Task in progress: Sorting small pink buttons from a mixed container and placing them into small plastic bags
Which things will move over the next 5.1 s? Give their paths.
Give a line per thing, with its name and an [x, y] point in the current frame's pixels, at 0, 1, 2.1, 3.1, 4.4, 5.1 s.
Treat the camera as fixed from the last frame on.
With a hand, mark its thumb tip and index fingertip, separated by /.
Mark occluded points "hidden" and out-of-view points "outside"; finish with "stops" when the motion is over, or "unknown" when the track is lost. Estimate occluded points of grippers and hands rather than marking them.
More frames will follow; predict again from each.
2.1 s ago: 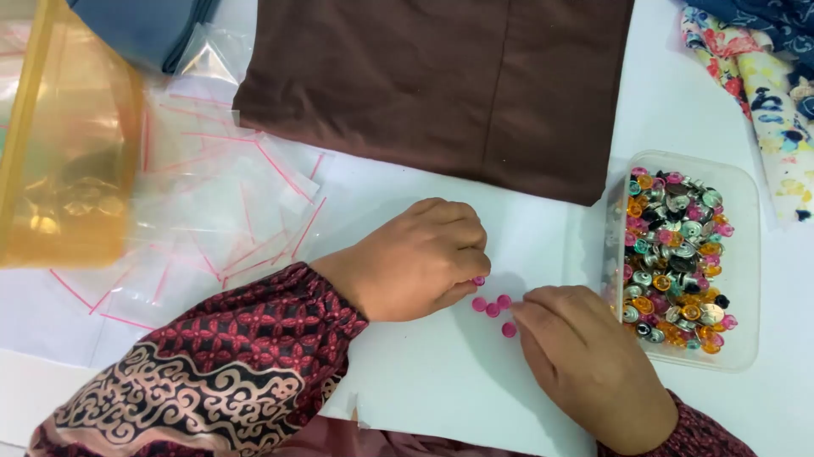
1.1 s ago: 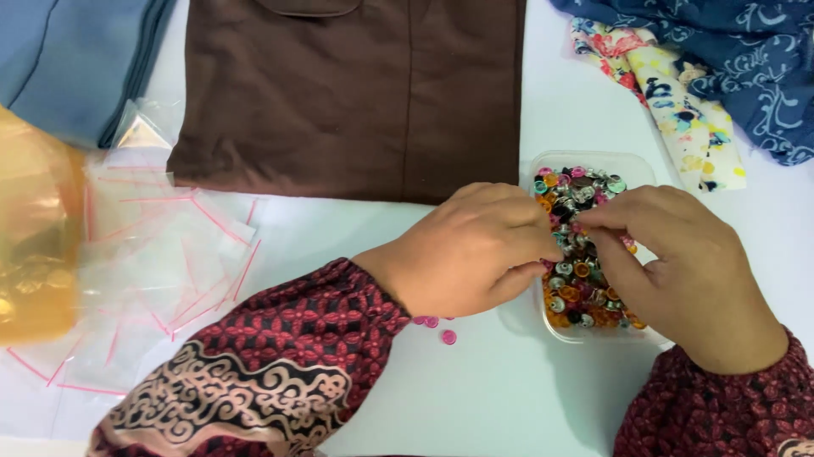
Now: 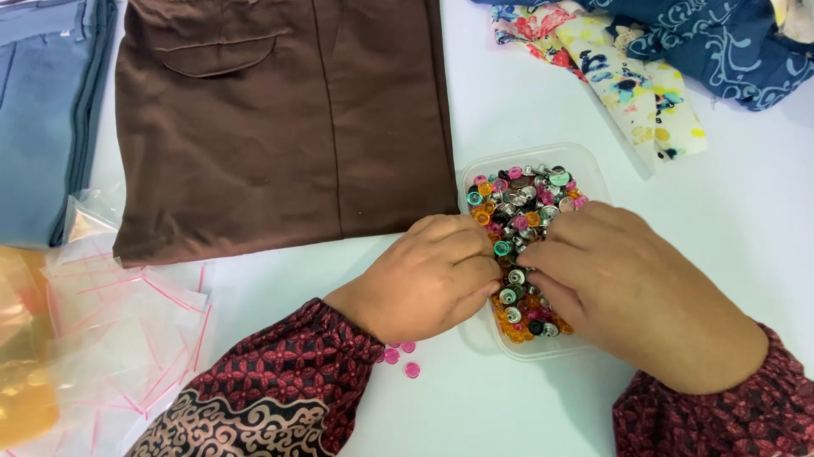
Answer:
left hand: [496, 282]/[493, 275] [503, 290]/[507, 282] [497, 276]/[499, 281] [374, 344]/[362, 335] [492, 284]/[498, 291] [494, 301]/[484, 300]
right hand: [532, 272]/[530, 275] [534, 301]/[533, 260] [547, 277]/[554, 287] [411, 385]/[383, 374] [543, 251]/[538, 231] [540, 289]/[529, 284]

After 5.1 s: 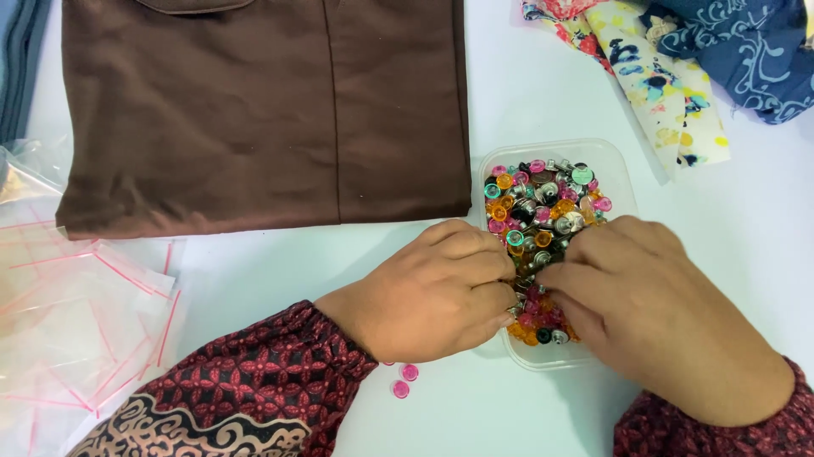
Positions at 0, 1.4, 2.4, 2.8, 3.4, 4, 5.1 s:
small clear zip bag: hidden hidden hidden hidden hidden [124, 328] [138, 303]
left hand: [513, 306]/[500, 303] [510, 307]/[491, 301] [371, 383]/[386, 384] [348, 386]/[350, 354] [373, 406]/[367, 348] [358, 417]/[346, 372] outside
right hand: [556, 293]/[544, 287] [526, 310]/[522, 291] [417, 371]/[391, 356] [415, 360]/[388, 351] [398, 389]/[380, 355] [392, 394]/[390, 374] [113, 389]/[90, 381]

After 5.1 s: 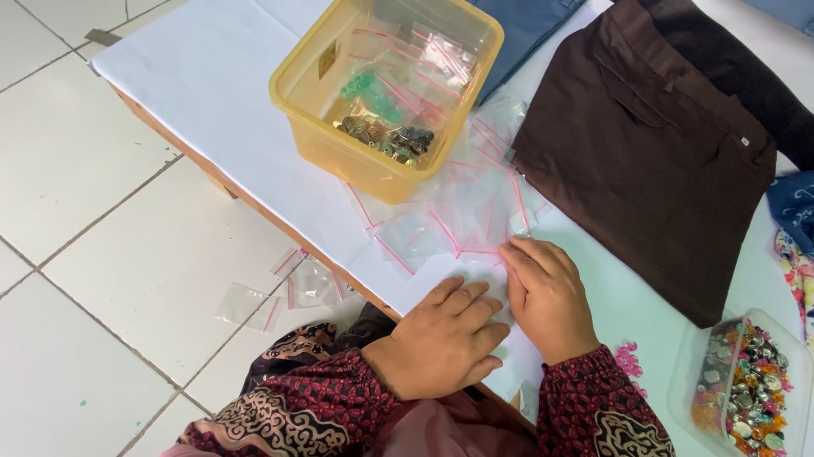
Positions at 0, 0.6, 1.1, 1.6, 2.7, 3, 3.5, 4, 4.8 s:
small clear zip bag: [502, 117] [502, 117] [502, 117] [502, 117] [502, 117] [535, 96] [692, 247] [741, 288] [706, 286]
small clear zip bag: [515, 223] [601, 274] [607, 253] [524, 240] [482, 279] [482, 279] [482, 279] hidden hidden
left hand: [499, 365]/[501, 328] [613, 328]/[637, 279] [631, 263]/[655, 239] [550, 221]/[558, 218] [515, 231]/[516, 178] [513, 221]/[518, 170] [643, 263]/[645, 221] [703, 298]/[702, 303] [691, 334]/[737, 319]
right hand: [512, 262]/[500, 246] [639, 292]/[634, 285] [684, 292]/[671, 290] [581, 276]/[574, 263] [513, 118]/[534, 88] [537, 103]/[548, 97] [722, 250]/[729, 252] [773, 306]/[764, 310] [687, 328]/[704, 301]

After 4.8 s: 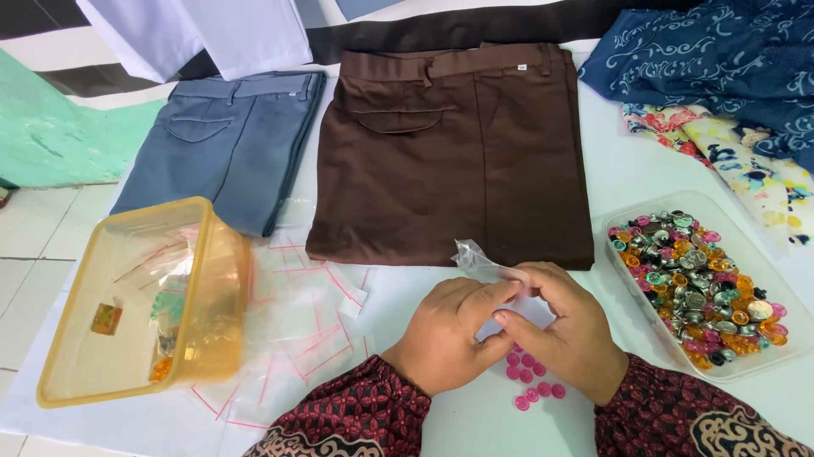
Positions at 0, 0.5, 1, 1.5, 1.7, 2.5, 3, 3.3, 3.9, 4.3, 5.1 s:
small clear zip bag: [486, 267] [492, 257] [478, 263] [483, 264] [490, 259] [492, 273] [488, 270] [497, 281] [501, 304] [512, 318] [512, 313]
left hand: [506, 320]/[513, 287] [492, 301]/[503, 275] [474, 282]/[478, 283] [477, 285]/[481, 279] [484, 298]/[472, 295] [484, 306]/[483, 304] [492, 311]/[487, 314] [530, 339]/[512, 280] [511, 318]/[504, 291] [515, 313]/[512, 296] [527, 330]/[515, 288]
right hand: [503, 314]/[505, 274] [519, 295]/[500, 275] [514, 298]/[499, 287] [510, 299]/[501, 293] [516, 298]/[514, 297] [511, 300]/[515, 308] [518, 300]/[517, 302] [522, 304]/[517, 312] [516, 307]/[520, 319] [510, 315]/[523, 317] [522, 304]/[533, 314]

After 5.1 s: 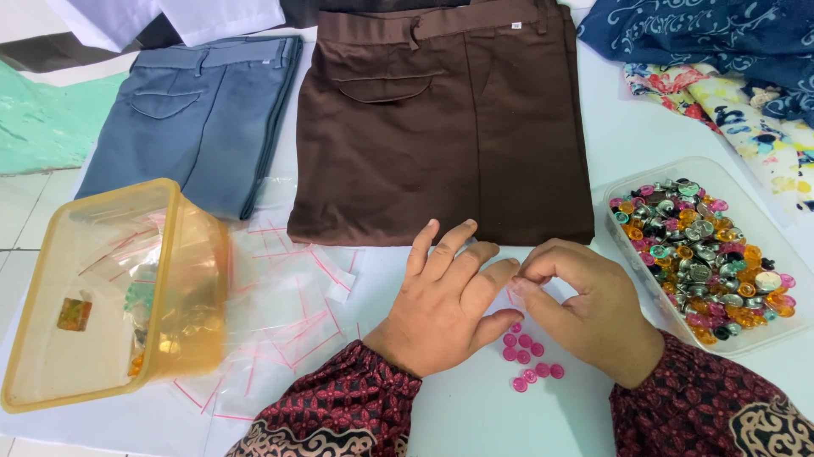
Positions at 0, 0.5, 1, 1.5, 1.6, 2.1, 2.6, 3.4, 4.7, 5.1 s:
small clear zip bag: [507, 292] [495, 317] [499, 276] [485, 334] [482, 340] [474, 319] [467, 302] [474, 312] stops
small pink button: [515, 328] [515, 328] [515, 328] [515, 328] [515, 328] [515, 328] [510, 322] [511, 314] [462, 306] [462, 306]
left hand: [524, 310]/[511, 266] [512, 358]/[513, 297] [491, 298]/[483, 251] [500, 382]/[503, 313] [498, 393]/[503, 325] [490, 372]/[501, 309] [488, 353]/[500, 283] [494, 367]/[509, 291] [495, 361]/[509, 285] [495, 362]/[511, 283]
right hand: [518, 282]/[530, 292] [516, 317]/[529, 311] [536, 280]/[555, 286] [505, 336]/[507, 329] [502, 342]/[505, 333] [519, 306]/[526, 292] [517, 337]/[512, 334] [521, 321]/[517, 315] [511, 351]/[500, 349] [514, 338]/[525, 345]

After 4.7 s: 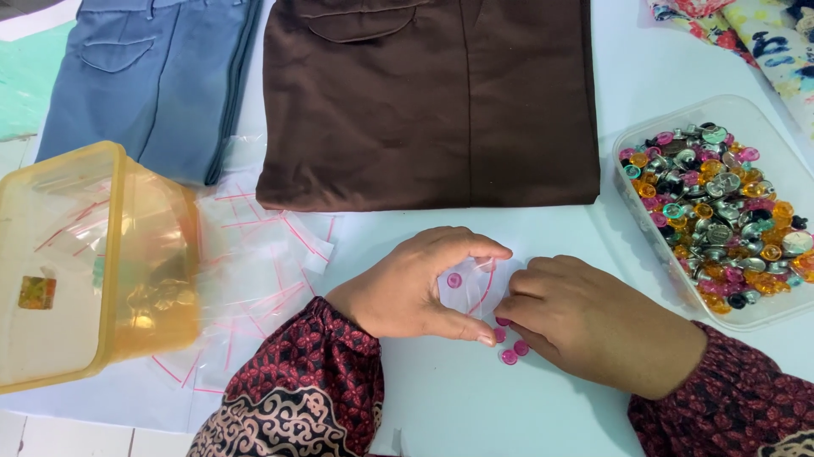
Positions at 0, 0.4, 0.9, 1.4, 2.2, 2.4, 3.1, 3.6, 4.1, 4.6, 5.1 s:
small clear zip bag: [468, 286] [468, 287] [477, 300] [479, 300] [478, 298] [477, 298] [480, 300] [474, 291] [466, 282] [480, 295] [479, 296]
small pink button: hidden hidden [510, 293] [516, 294] [524, 289] [520, 292] [471, 286] [465, 279] [465, 277] hidden hidden
small pink button: [534, 342] [534, 342] [534, 342] [534, 342] [534, 342] [534, 342] [534, 342] [534, 342] [543, 362] stops
left hand: [489, 344]/[506, 259] [489, 345]/[509, 258] [497, 359]/[514, 274] [502, 351]/[518, 283] [500, 349]/[518, 274] [500, 348]/[518, 272] [501, 351]/[518, 278] [497, 342]/[514, 267] [498, 334]/[505, 254] [510, 353]/[522, 266] [503, 350]/[522, 267]
right hand: [508, 329]/[496, 326] [511, 317]/[523, 324] [513, 318]/[514, 313] [525, 313]/[521, 310] [527, 307]/[524, 305] [524, 313]/[522, 310] [515, 323]/[514, 316] [533, 297]/[531, 299] [535, 328]/[533, 334] [535, 318]/[532, 304] [518, 317]/[516, 303]

